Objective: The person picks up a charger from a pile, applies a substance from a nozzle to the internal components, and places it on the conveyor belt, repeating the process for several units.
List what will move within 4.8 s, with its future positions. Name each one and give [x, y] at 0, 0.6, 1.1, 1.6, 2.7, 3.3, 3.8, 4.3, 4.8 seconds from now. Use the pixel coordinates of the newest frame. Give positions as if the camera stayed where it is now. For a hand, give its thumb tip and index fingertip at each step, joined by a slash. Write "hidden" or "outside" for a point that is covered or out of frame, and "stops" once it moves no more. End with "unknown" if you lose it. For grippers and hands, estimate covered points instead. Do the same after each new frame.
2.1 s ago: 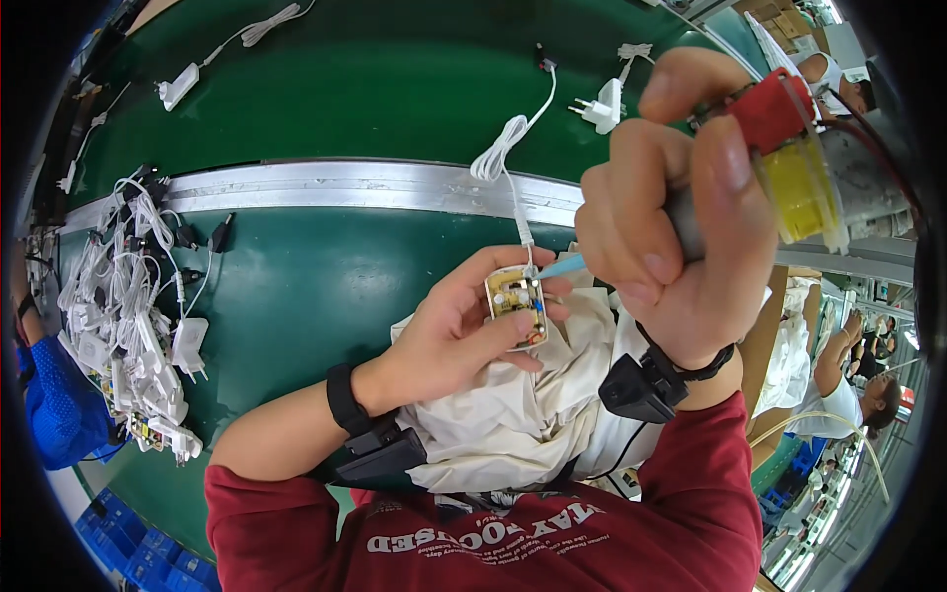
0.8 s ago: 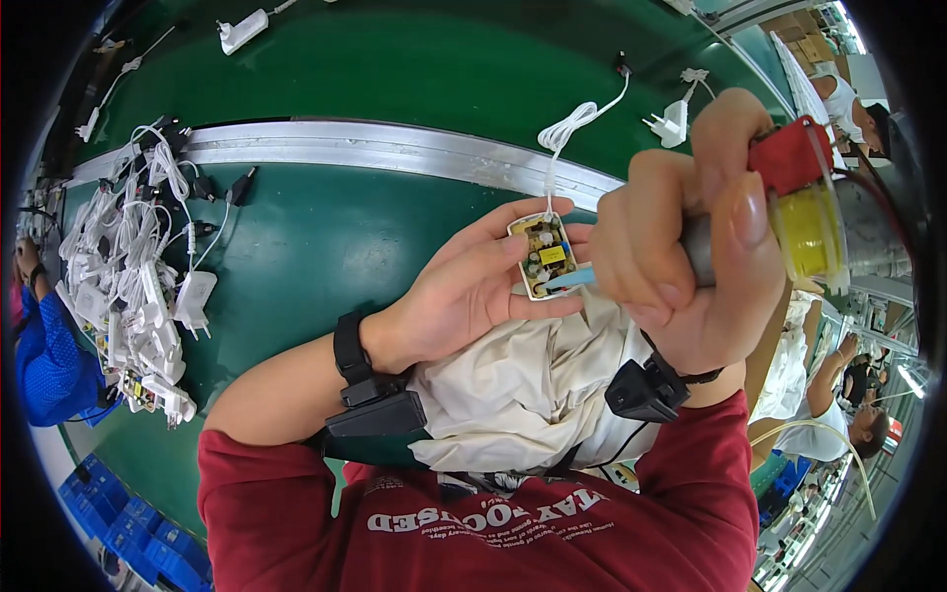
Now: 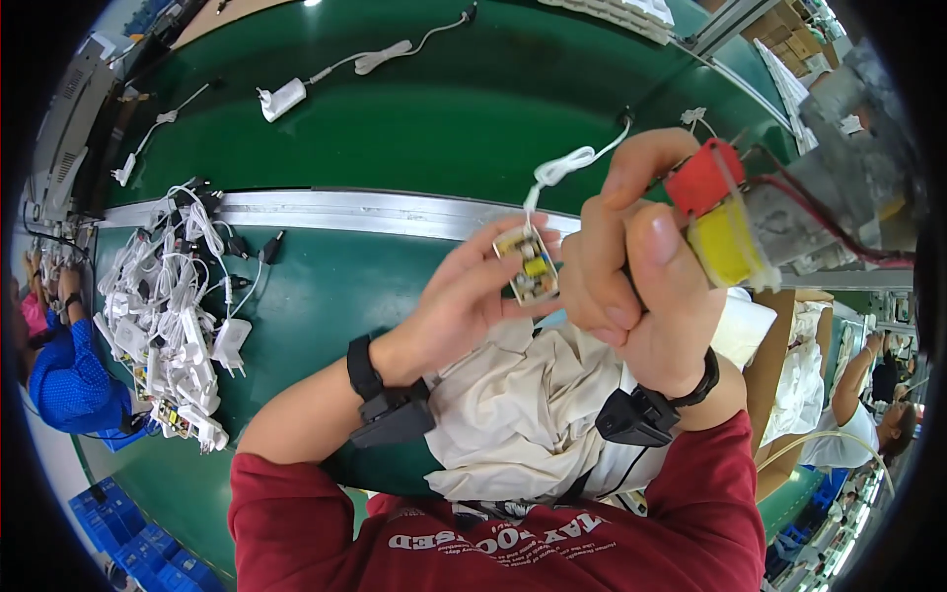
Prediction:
glue dispenser with blue nozzle: [725, 244] [710, 244] [715, 236] [733, 198] [721, 239] [710, 251] [717, 251] [724, 252] [725, 269]
white charger with cable: [527, 265] [504, 114] stops
white charger with cable: [283, 99] [283, 99] [398, 125] [529, 341] [506, 320] [507, 323] [504, 326] [505, 330] [498, 324]
left hand: [520, 259]/[551, 226] [469, 111]/[462, 64] [401, 101]/[424, 113] [537, 344]/[559, 294] [518, 318]/[539, 277] [519, 321]/[540, 279] [519, 321]/[538, 282] [518, 319]/[543, 281] [507, 308]/[536, 274]
right hand: [668, 221]/[620, 186] [637, 206]/[616, 199] [635, 200]/[620, 197] [667, 145]/[622, 150] [670, 171]/[617, 178] [645, 204]/[608, 201] unknown

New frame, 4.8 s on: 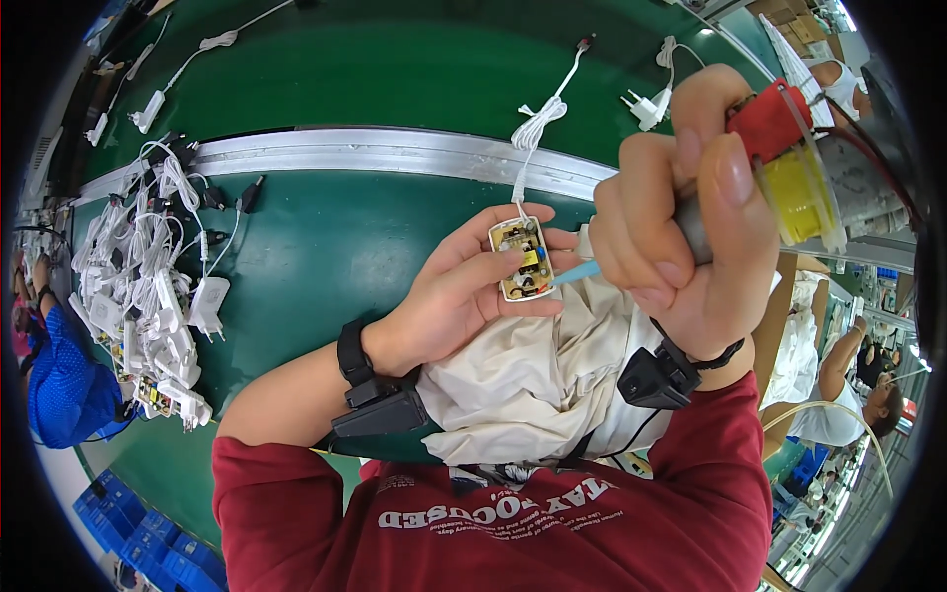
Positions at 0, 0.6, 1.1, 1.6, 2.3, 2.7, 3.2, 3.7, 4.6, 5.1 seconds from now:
glue dispenser with blue nozzle: [795, 197] [788, 193] [770, 215] [785, 186] [785, 185] [773, 173] [769, 181] [769, 182] [771, 132] [783, 134]
white charger with cable: [521, 259] [520, 257] [537, 259] [532, 253] [562, 84] stops
white charger with cable: hidden hidden hidden hidden hidden [90, 329] [72, 284] hidden [513, 231] [542, 271]
left hand: [517, 249]/[547, 214] [517, 251]/[547, 209] [504, 234]/[557, 208] [509, 226]/[551, 206] [471, 111]/[441, 55] [90, 329]/[76, 322] [81, 285]/[66, 285] unknown
right hand: [749, 105]/[688, 135] [742, 103]/[685, 130] [724, 171]/[671, 170] [744, 131]/[666, 103] [729, 122]/[670, 121] [715, 115]/[668, 120] [705, 119]/[660, 130] [704, 128]/[660, 133] [703, 58]/[666, 67] [720, 66]/[678, 82]

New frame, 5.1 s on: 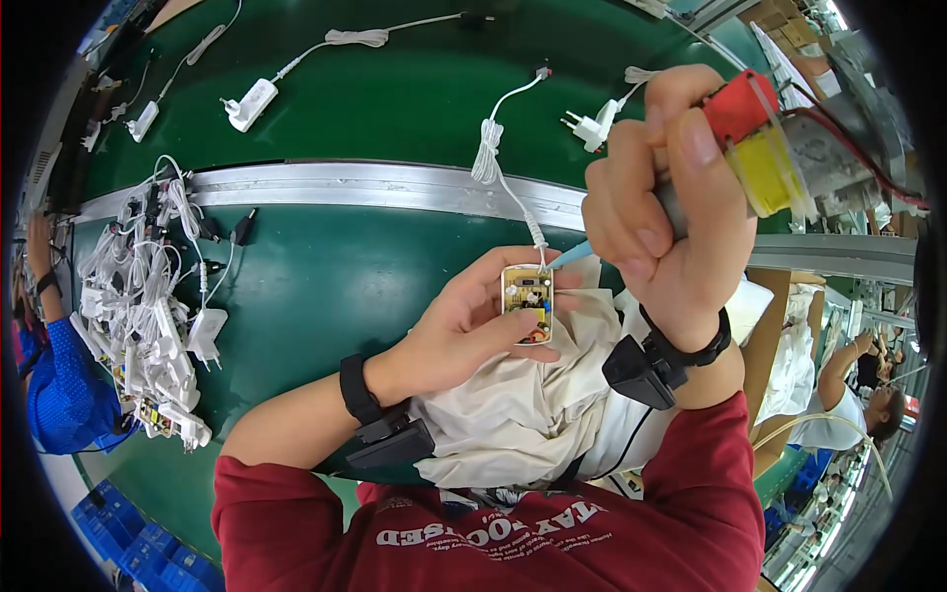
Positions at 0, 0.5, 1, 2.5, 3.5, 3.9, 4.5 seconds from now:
glue dispenser with blue nozzle: [765, 173] [759, 181] [758, 184] [749, 198] [759, 236] [761, 238] [748, 253]
white charger with cable: [527, 305] [525, 302] [520, 302] hidden [510, 283] [512, 281] [527, 289]
right hand: [699, 103]/[655, 121] [687, 115]/[662, 148] [687, 116]/[646, 135] [681, 151]/[638, 145] [700, 161]/[653, 183] [707, 165]/[646, 164] [692, 209]/[646, 213]

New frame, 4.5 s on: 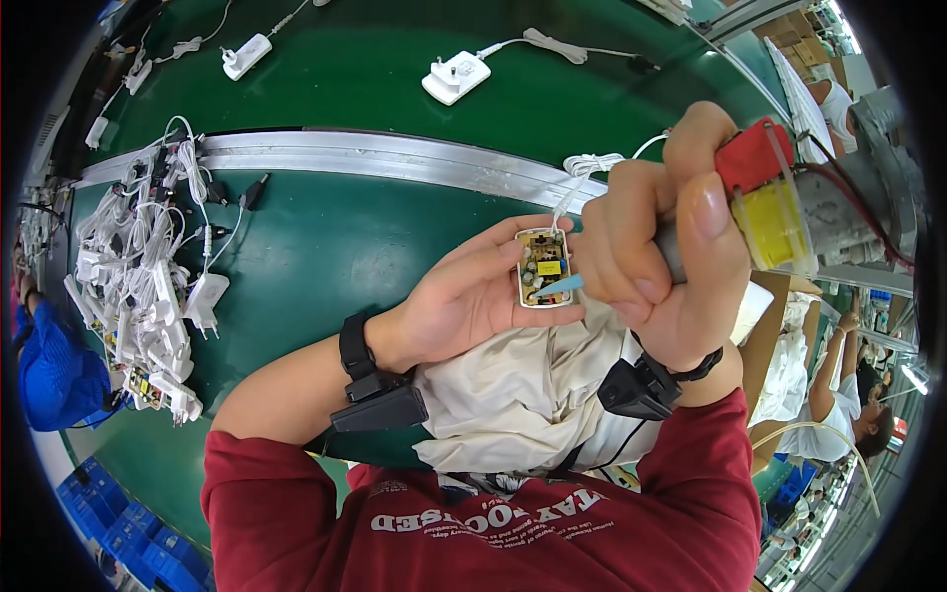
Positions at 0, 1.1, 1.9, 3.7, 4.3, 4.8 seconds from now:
glue dispenser with blue nozzle: [769, 226] [769, 220] [787, 168] [769, 179] [764, 189] [761, 189]
white charger with cable: [456, 77] [456, 77] [523, 234] [545, 280] [538, 281] [536, 281]
left hand: [520, 238]/[570, 223] [679, 139]/[684, 110] [498, 201]/[511, 192] [548, 301]/[570, 249] [546, 297]/[566, 252] [545, 292]/[565, 252]
right hand: [725, 180]/[676, 189] [715, 177]/[665, 151] [720, 108]/[683, 102] [715, 114]/[683, 135] [710, 132]/[674, 146] [710, 132]/[673, 147]

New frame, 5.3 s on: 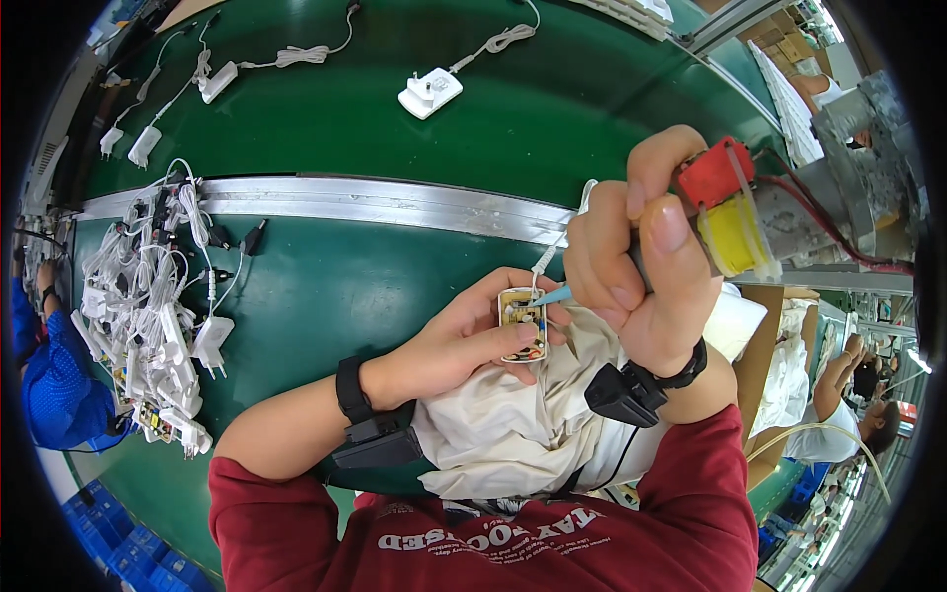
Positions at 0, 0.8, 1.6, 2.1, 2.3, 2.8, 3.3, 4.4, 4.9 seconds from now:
glue dispenser with blue nozzle: [742, 242] [758, 251] [746, 283] [748, 264] [736, 262] [744, 231] [731, 213] [764, 219] [772, 218]
white charger with cable: [519, 318] [514, 307] [528, 308] [534, 305] [538, 300] [757, 72] [676, 181] hidden hidden
white charger with cable: [431, 92] [431, 92] [431, 92] [431, 92] [431, 92] hidden hidden [550, 330] [547, 324]

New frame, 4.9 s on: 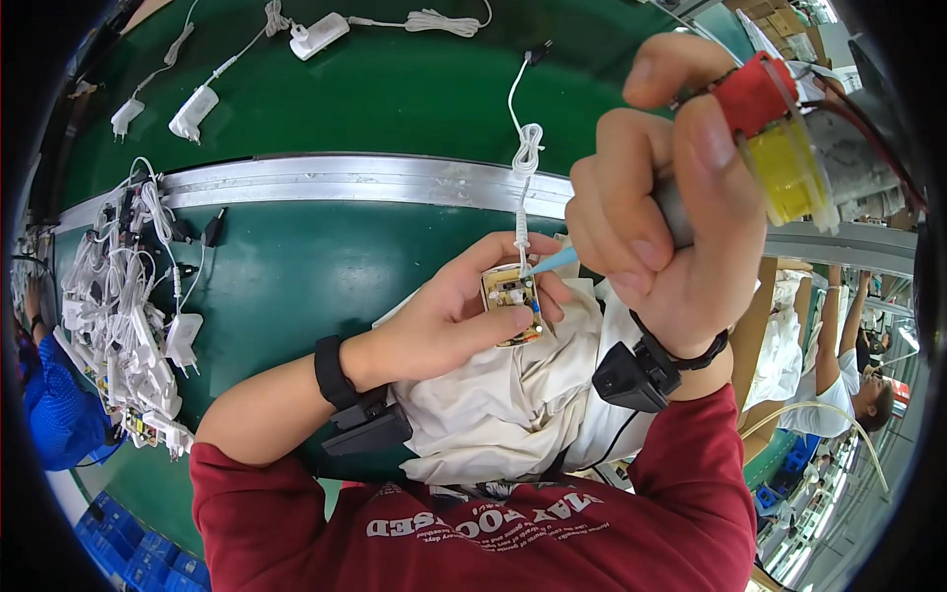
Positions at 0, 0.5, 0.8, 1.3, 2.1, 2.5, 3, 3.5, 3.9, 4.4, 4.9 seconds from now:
glue dispenser with blue nozzle: [784, 175] [783, 208] [782, 203] [759, 232] [802, 224] [773, 215] [752, 208] [787, 148] [784, 137] [783, 144] [769, 161]
white charger with cable: [512, 303] [491, 275] [491, 274] [503, 277] [548, 199] hidden hidden hidden hidden hidden hidden
white charger with cable: [320, 36] [320, 36] [320, 36] [320, 36] [320, 36] [320, 36] [445, 1] [532, 273] [513, 294] [511, 302] hidden
left hand: [523, 307]/[554, 251] [500, 267]/[524, 208] [502, 263]/[526, 209] [507, 250]/[535, 224] [568, 190]/[583, 163] [654, 152]/[653, 107] [432, 66]/[421, 45] [511, 271]/[535, 244] [520, 300]/[542, 258] [529, 315]/[549, 262] unknown
right hand: [727, 86]/[653, 114] [735, 121]/[662, 132] [735, 114]/[654, 129] [714, 164]/[640, 171] [757, 170]/[658, 125] [714, 155]/[648, 134] [663, 155]/[615, 136] [702, 77]/[675, 81] [702, 68]/[661, 74] [719, 66]/[659, 80] [692, 78]/[667, 124]

